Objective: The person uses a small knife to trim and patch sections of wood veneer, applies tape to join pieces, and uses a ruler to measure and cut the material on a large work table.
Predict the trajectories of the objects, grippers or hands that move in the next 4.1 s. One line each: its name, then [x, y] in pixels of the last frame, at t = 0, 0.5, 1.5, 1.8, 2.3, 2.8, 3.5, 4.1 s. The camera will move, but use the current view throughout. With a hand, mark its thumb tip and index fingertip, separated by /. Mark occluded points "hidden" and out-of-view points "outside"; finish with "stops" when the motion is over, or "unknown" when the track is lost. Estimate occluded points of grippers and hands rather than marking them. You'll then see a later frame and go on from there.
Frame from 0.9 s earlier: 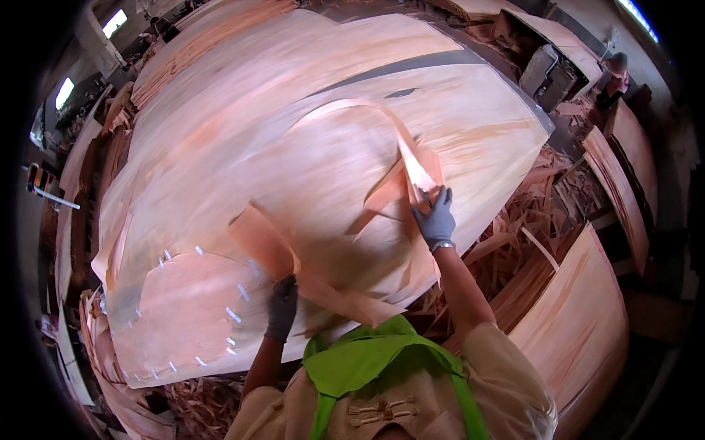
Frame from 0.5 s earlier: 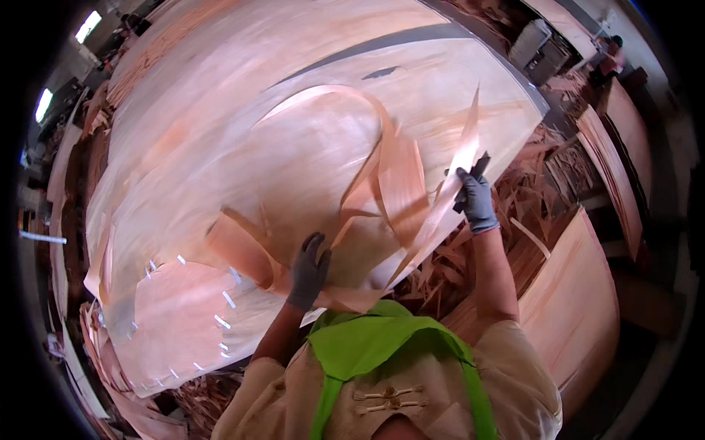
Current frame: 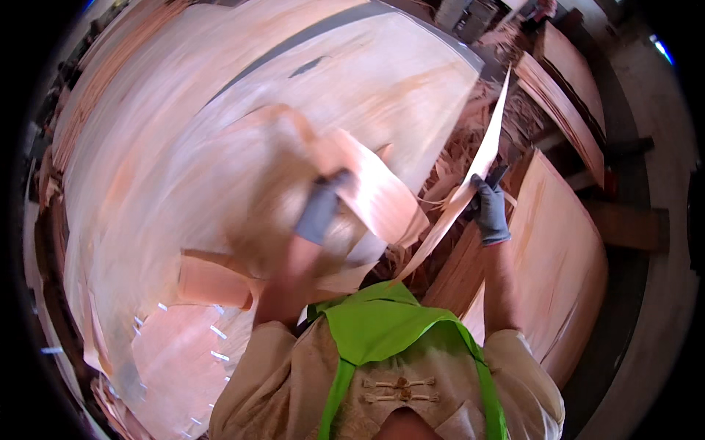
small dark knife: [491, 183] [493, 151] [492, 104] [465, 83] [422, 115] [445, 18] [369, 35] [368, 22]
long tapered veneer strip: [457, 203] [474, 210] [423, 114] [401, 89] [362, 103] [392, 70] [320, 89] [323, 82]
wide veneer offcut with curved tail: [369, 187] [221, 34] hidden hidden hidden hidden hidden hidden
left hand: [335, 172]/[341, 169] outside [394, 102]/[394, 98] [359, 63]/[360, 62] [319, 79]/[319, 78] [315, 96]/[311, 91] [261, 108]/[255, 108] [299, 93]/[279, 90]
right hand: [478, 176]/[476, 185] [484, 225]/[491, 219] [497, 104]/[500, 99] [471, 104]/[465, 102] [430, 122]/[417, 112] [449, 21]/[444, 19] [373, 36]/[373, 36] [372, 26]/[370, 19]

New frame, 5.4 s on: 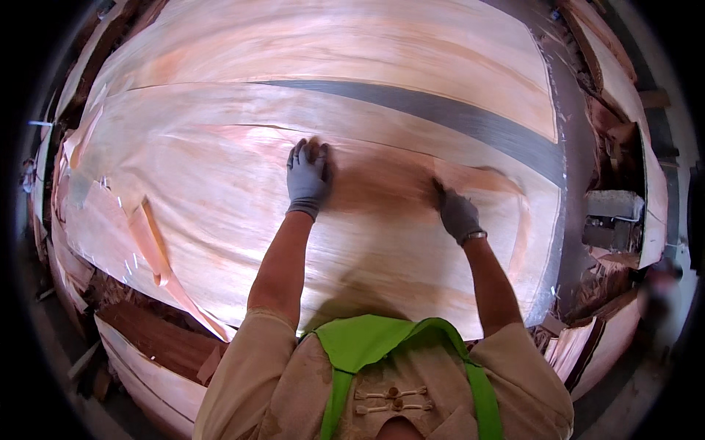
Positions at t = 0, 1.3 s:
small dark knife: [438, 187] [359, 170]
left hand: [327, 164]/[326, 143] [349, 171]/[347, 146]
right hand: [443, 198]/[447, 194] [370, 185]/[372, 179]

